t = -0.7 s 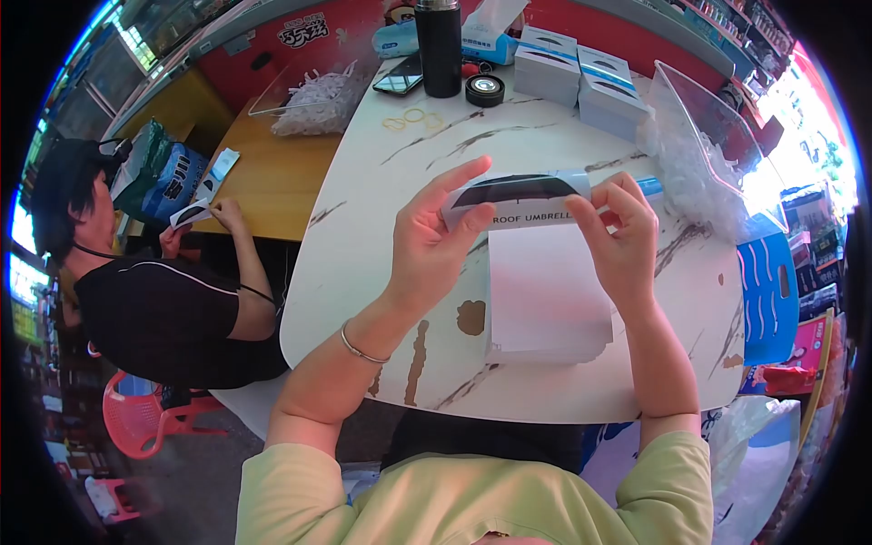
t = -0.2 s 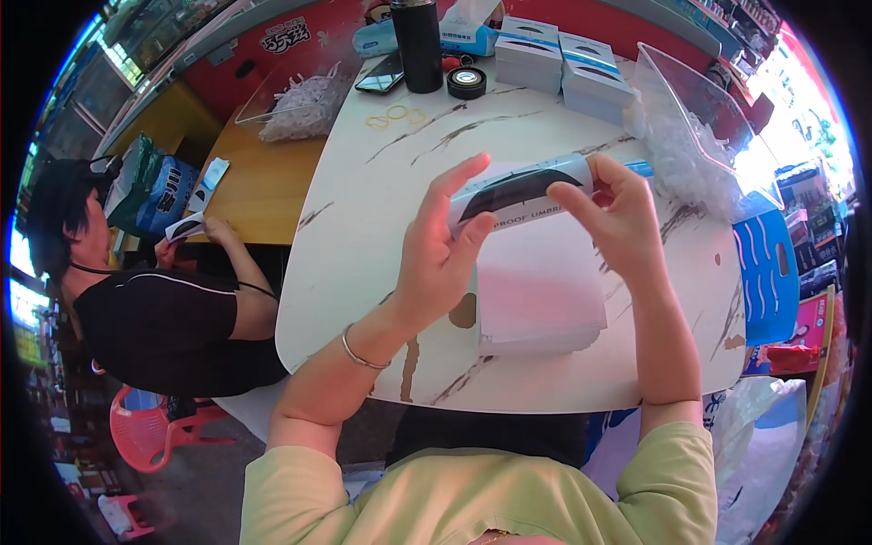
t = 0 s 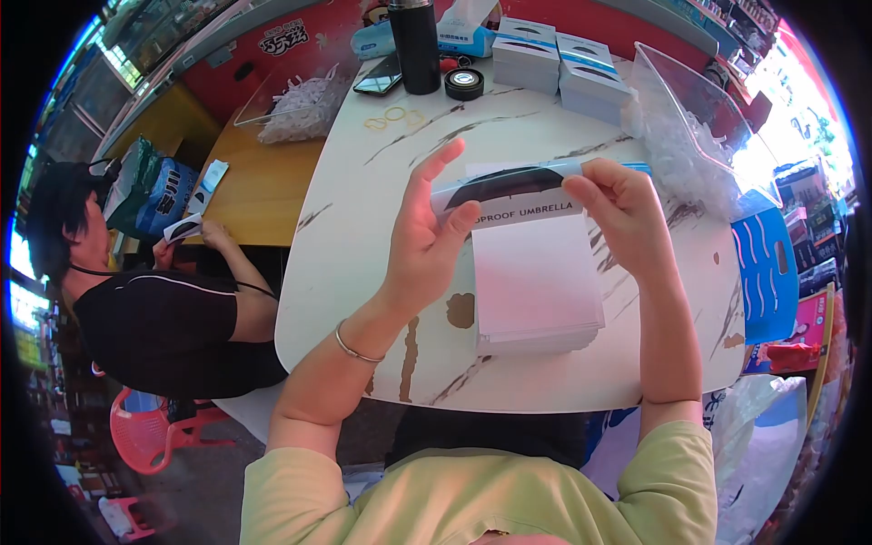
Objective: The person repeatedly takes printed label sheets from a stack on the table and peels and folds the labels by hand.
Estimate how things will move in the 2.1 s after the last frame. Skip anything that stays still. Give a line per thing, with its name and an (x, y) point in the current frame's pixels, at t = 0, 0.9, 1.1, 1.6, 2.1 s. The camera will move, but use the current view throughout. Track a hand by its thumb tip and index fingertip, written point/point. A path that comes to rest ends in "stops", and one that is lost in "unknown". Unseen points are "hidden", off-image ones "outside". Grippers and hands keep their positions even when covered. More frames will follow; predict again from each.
folded printed umbrella label: (510, 192) (593, 123) (624, 120) (621, 142) (621, 142)
white label sheet: (535, 270) (535, 270) (535, 270) (543, 246) (549, 239)
left hand: (477, 206)/(455, 146) (462, 194)/(443, 144) (520, 311)/(535, 234) (508, 348)/(548, 296) (515, 310)/(536, 294)
right hand: (563, 186)/(577, 198) (640, 141)/(641, 145) (654, 145)/(658, 139) (580, 196)/(576, 163) (576, 213)/(584, 170)

